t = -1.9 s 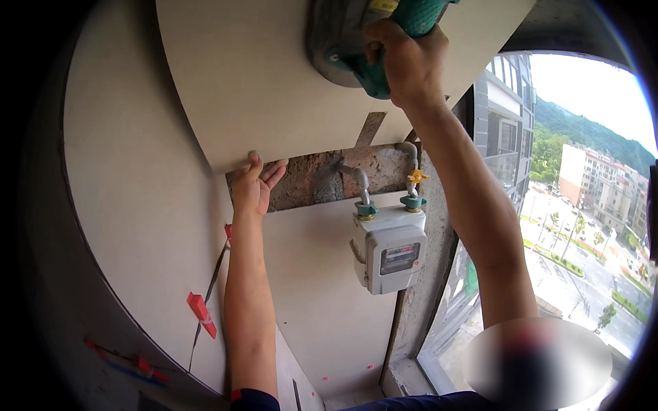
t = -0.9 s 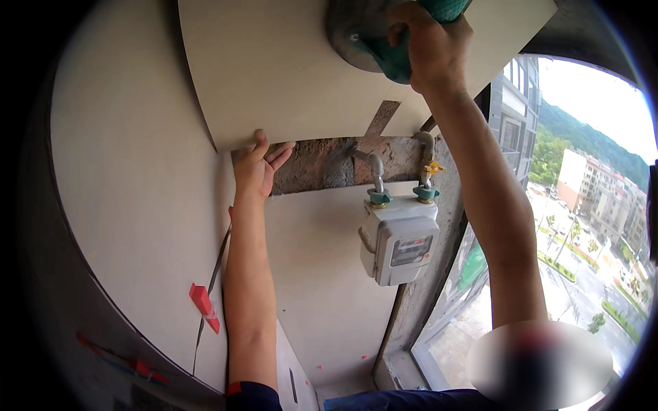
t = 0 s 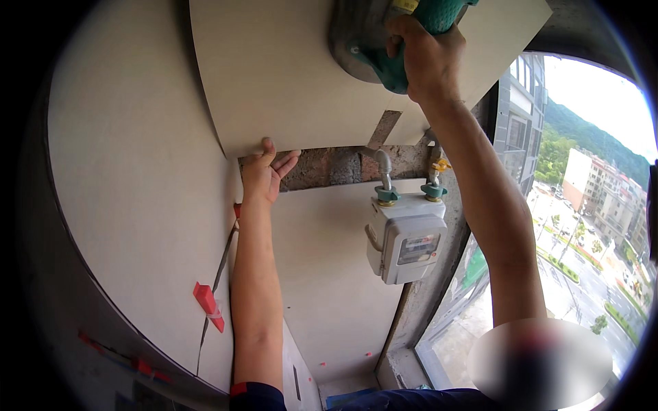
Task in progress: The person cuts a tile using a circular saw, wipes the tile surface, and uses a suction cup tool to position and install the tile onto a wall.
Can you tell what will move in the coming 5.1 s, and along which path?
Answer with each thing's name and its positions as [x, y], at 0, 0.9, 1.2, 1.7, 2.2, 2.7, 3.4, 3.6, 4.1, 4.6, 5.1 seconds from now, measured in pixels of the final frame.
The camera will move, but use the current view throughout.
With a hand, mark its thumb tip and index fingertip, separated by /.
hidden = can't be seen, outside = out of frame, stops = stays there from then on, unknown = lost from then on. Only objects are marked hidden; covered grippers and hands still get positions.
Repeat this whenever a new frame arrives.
large beige notched tile: [344, 53] [333, 33] [337, 37] [326, 55] [325, 71] [328, 61] [336, 39] [336, 39] [325, 60] [328, 75] [326, 82]
green suction cup tool: [397, 26] [403, 12] [410, 16] [386, 29] [374, 44] [378, 33] [379, 29] [380, 30] [369, 35] [360, 45] [351, 49]
left hand: [272, 142]/[270, 141] [275, 141]/[278, 142] [277, 142]/[278, 144] [276, 156]/[276, 156] [279, 157]/[279, 158] [279, 156]/[280, 156] [282, 165]/[282, 163] [283, 166]/[282, 164] [283, 167]/[285, 166] [283, 173]/[286, 170] [282, 173]/[285, 171]
right hand: [396, 20]/[398, 23] [395, 26]/[398, 24] [399, 28]/[403, 26] [378, 37]/[380, 41] [380, 30]/[381, 31] [376, 31]/[377, 36] [371, 44]/[374, 44] [372, 45]/[375, 44] [360, 45]/[364, 45] [350, 48]/[355, 49] [342, 45]/[344, 44]

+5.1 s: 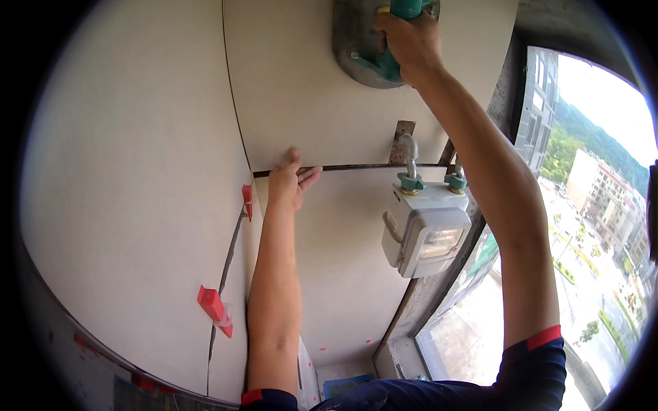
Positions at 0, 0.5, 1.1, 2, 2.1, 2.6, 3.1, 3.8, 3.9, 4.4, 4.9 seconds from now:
large beige notched tile: [355, 57] [371, 52] [362, 49] [353, 53] [355, 51] [357, 56] [353, 61] [358, 67] stops
green suction cup tool: [389, 23] [386, 20] [386, 24] [382, 26] [384, 25] [379, 28] [380, 31] stops
small white tile leveling clip: hidden hidden hidden hidden [321, 162] [311, 175] [298, 179] stops
left hand: [297, 154]/[300, 151] [289, 157]/[289, 154] [300, 154]/[303, 151] [308, 153]/[305, 156] [314, 152]/[309, 153] [312, 170]/[309, 160] [338, 182]/[330, 167] [326, 174]/[326, 176] [326, 175]/[325, 177] [306, 180]/[304, 187] [298, 176]/[299, 183]
right hand: [379, 18]/[380, 17] [372, 25]/[387, 24] [374, 27]/[383, 29] [373, 26]/[384, 26] [374, 24]/[382, 26] [373, 28]/[379, 31] stops

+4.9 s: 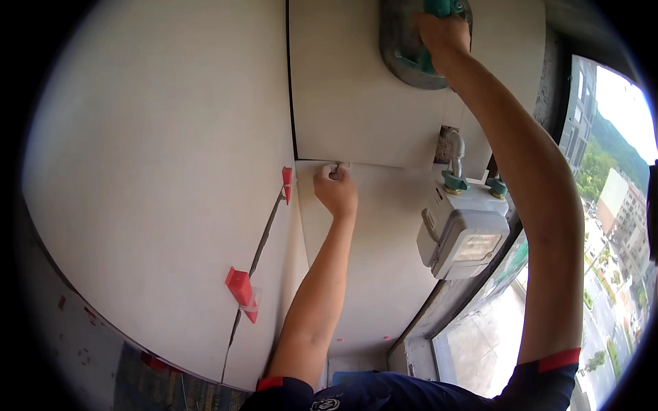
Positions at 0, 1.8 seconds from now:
large beige notched tile: [404, 62] [401, 87]
green suction cup tool: [428, 29] [411, 56]
left hand: [337, 164]/[338, 171] [331, 169]/[308, 152]

